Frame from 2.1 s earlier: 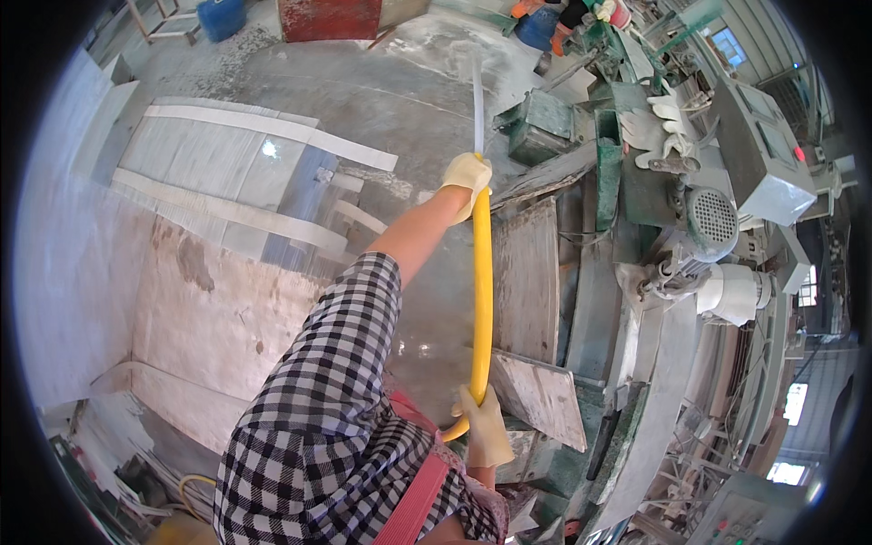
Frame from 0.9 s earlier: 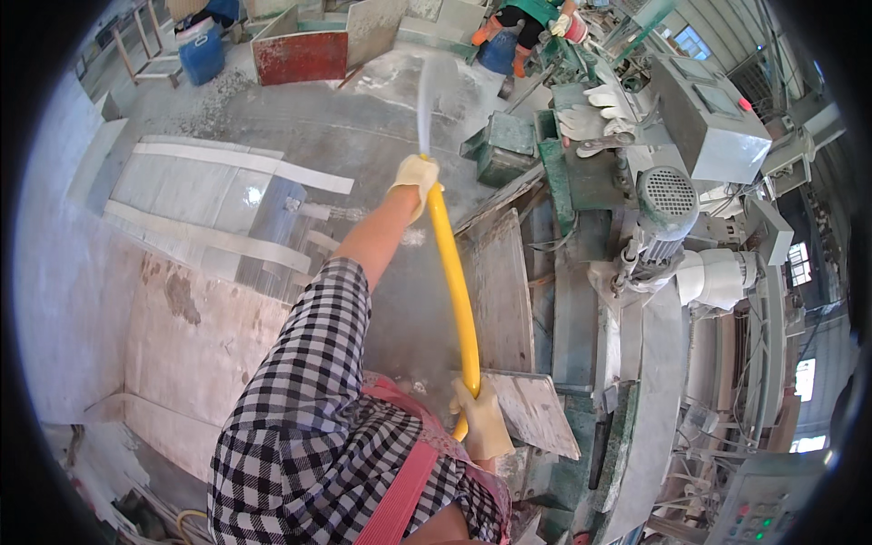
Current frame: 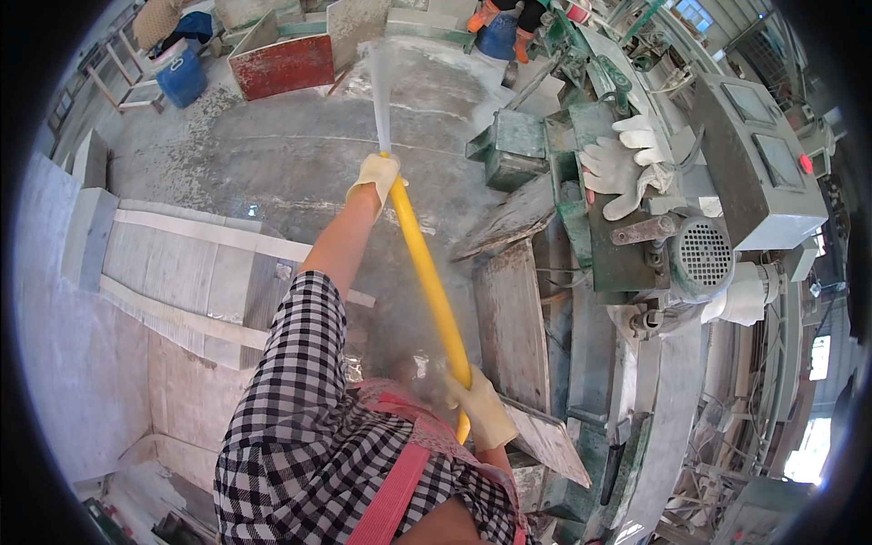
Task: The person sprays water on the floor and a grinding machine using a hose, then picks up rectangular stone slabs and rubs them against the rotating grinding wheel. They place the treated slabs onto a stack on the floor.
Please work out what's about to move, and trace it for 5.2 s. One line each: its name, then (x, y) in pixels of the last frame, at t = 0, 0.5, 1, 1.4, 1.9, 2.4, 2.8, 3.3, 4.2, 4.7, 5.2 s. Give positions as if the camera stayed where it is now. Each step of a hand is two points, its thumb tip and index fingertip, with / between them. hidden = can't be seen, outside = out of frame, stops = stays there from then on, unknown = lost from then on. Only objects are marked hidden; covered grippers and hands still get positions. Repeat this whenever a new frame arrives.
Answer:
yellow water hose: (433, 289) (426, 288) (402, 293) (424, 283) (444, 283) (445, 283) (444, 280) (465, 277) (472, 279) (477, 285) (480, 287)
left hand: (395, 157)/(397, 166) (378, 172)/(381, 181) (344, 181)/(347, 191) (385, 163)/(389, 172) (420, 153)/(422, 164) (417, 154)/(420, 165) (417, 151)/(420, 163) (452, 146)/(456, 162) (470, 150)/(473, 167) (483, 159)/(484, 175) (489, 163)/(490, 175)
right hand: (446, 375)/(450, 374) (449, 374)/(453, 374) (433, 373)/(438, 372) (444, 372)/(450, 372) (452, 373)/(457, 375) (454, 372)/(459, 375) (455, 370)/(460, 373) (466, 369)/(469, 373) (468, 373)/(474, 378) (468, 379)/(473, 381) (469, 380)/(474, 385)

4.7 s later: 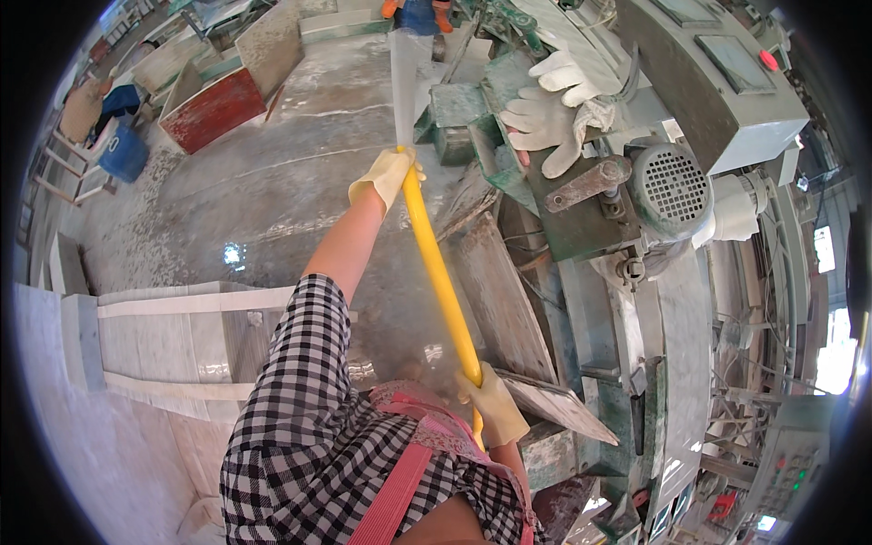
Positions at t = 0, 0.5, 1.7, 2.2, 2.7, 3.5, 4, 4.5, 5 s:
yellow water hose: (440, 278) (444, 279) (441, 272) (429, 273) (414, 284) (419, 279) (421, 279) (405, 307) (416, 290)
left hand: (413, 147)/(419, 162) (421, 149)/(426, 160) (417, 137)/(423, 155) (395, 144)/(401, 157) (375, 161)/(381, 175) (397, 150)/(401, 162) (398, 151)/(402, 163) (379, 194)/(379, 204) (398, 168)/(400, 181)
right hand: (457, 374)/(465, 373) (458, 375)/(467, 377) (458, 369)/(463, 363) (454, 369)/(459, 363) (446, 378)/(453, 374) (444, 375)/(449, 376) (445, 377)/(450, 380) (440, 393)/(443, 385) (440, 386)/(447, 382)

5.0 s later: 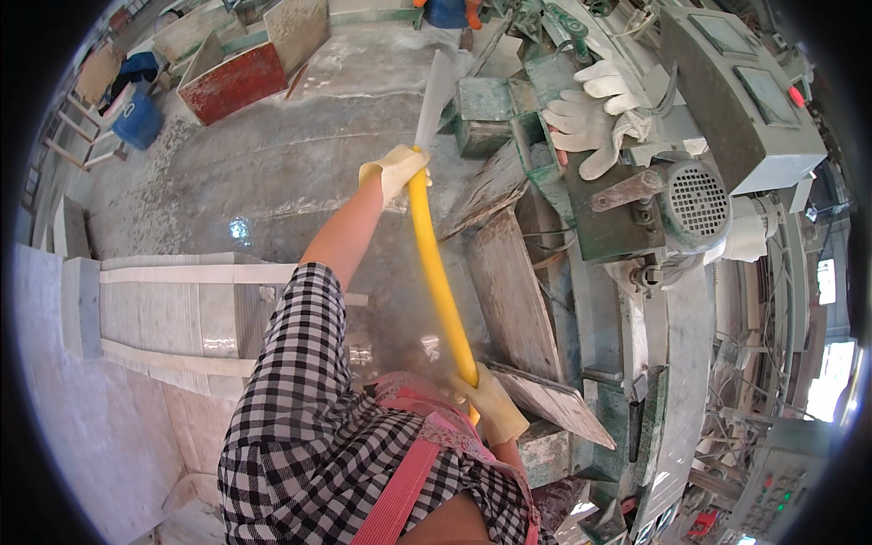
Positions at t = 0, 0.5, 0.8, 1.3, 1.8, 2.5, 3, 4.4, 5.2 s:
yellow water hose: (436, 277) (454, 267) (456, 264) (453, 274) (447, 280) (464, 267) (467, 260) (469, 250) (468, 251)
left hand: (428, 153)/(428, 166) (453, 138)/(453, 150) (455, 131)/(455, 145) (447, 148)/(447, 163) (425, 159)/(426, 170) (456, 140)/(457, 154) (466, 131)/(464, 147) (474, 116)/(470, 130) (469, 119)/(467, 128)
right hand: (451, 375)/(457, 372) (461, 372)/(466, 367) (460, 369)/(464, 365) (460, 375)/(462, 375) (457, 379)/(463, 372) (466, 372)/(470, 368) (467, 368)/(469, 367) (464, 360)/(465, 359) (464, 361)/(466, 358)

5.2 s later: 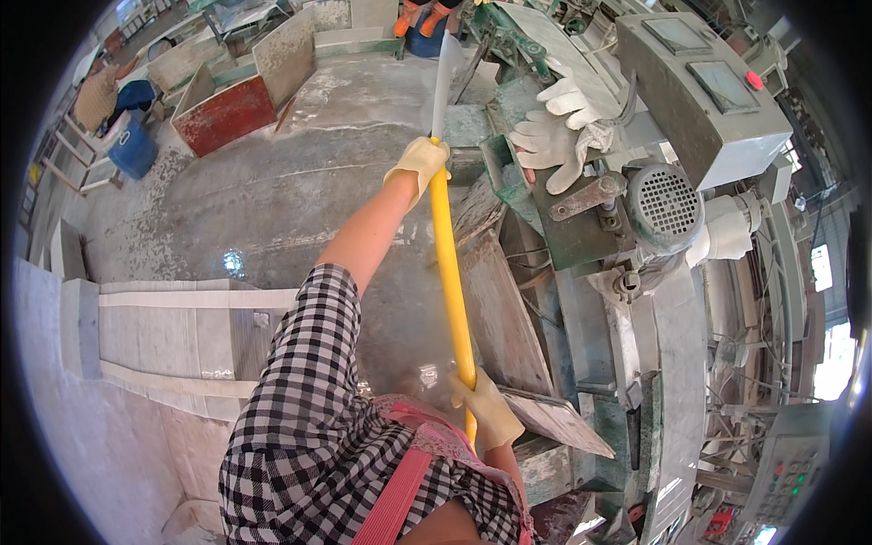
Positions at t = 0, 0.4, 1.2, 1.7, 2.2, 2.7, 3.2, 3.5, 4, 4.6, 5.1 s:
yellow water hose: (450, 272) (450, 273) (450, 275) (451, 288) (473, 291) (484, 291) (471, 291) (427, 303) (430, 298) (450, 337) (497, 434)
left hand: (445, 146)/(444, 155) (447, 143)/(445, 159) (442, 154)/(442, 167) (442, 170)/(441, 181) (475, 171)/(472, 182) (481, 173)/(481, 177) (459, 176)/(460, 186) (407, 188)/(413, 194) (454, 175)/(447, 168) (472, 212)/(465, 214) (403, 427)/(400, 415)
right hand: (452, 378)/(454, 375) (452, 377)/(455, 377) (454, 378)/(457, 380) (456, 389)/(459, 387) (465, 393)/(466, 392) (469, 392)/(471, 391) (467, 394)/(468, 393) (445, 387)/(449, 385) (447, 373)/(453, 372) (469, 416)/(469, 412) (481, 465)/(469, 463)

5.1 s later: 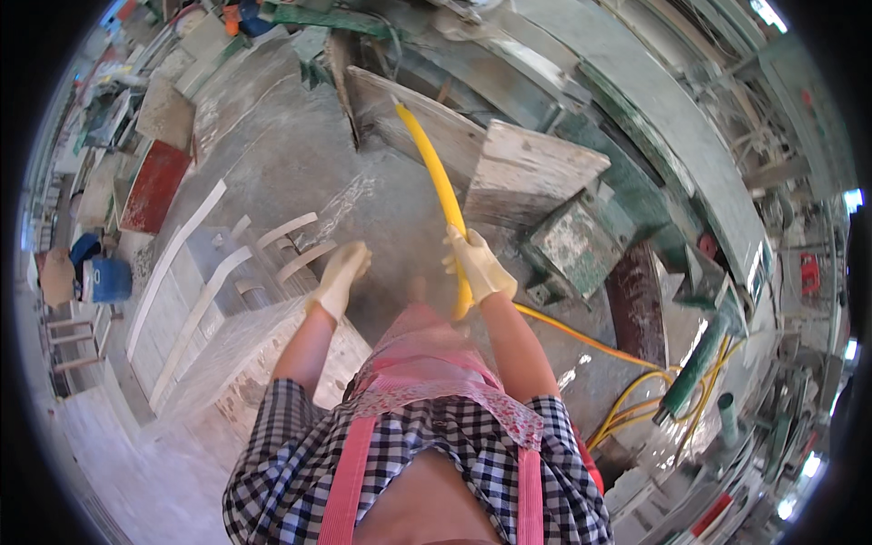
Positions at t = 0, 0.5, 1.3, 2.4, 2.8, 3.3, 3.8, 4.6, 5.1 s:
yellow water hose: (444, 188) (554, 225) (634, 370) (673, 416) (689, 424) (691, 403) (685, 389) (680, 392) (709, 356)
left hand: (362, 246)/(365, 245) (445, 335)/(450, 295) (563, 381)/(555, 370) (596, 403)/(591, 394) (640, 445)/(632, 435) (642, 436)/(636, 426) (644, 440)/(639, 434) (686, 441)/(682, 438) (709, 426)/(701, 426)
right hand: (453, 230)/(449, 243) (548, 287)/(528, 289) (704, 380)/(686, 367) (738, 434)/(732, 417) (744, 424)/(740, 413) (748, 395)/(740, 386) (738, 367)/(730, 366) (709, 354)/(705, 354) (744, 318)/(737, 314)

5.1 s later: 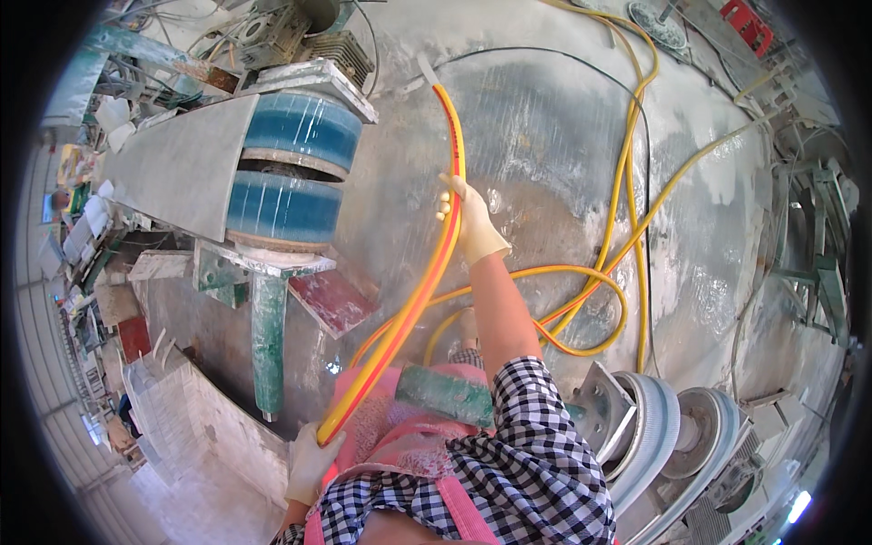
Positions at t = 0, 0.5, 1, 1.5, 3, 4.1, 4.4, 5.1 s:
yellow water hose: (429, 283) (442, 284) (440, 286) (475, 250) (513, 287) stops
left hand: (344, 435)/(328, 432) (353, 434)/(335, 428) (362, 440)/(348, 426) (391, 383)/(379, 375) (352, 386)/(349, 371) (265, 432)/(267, 424) (261, 416)/(262, 408) (248, 411)/(252, 403)
right hand: (453, 178)/(441, 178) (462, 180)/(453, 183) (425, 175)/(418, 185) (514, 119)/(500, 130) (546, 320)/(547, 320) (470, 366)/(501, 356) (463, 367)/(498, 358) (459, 368)/(494, 359)

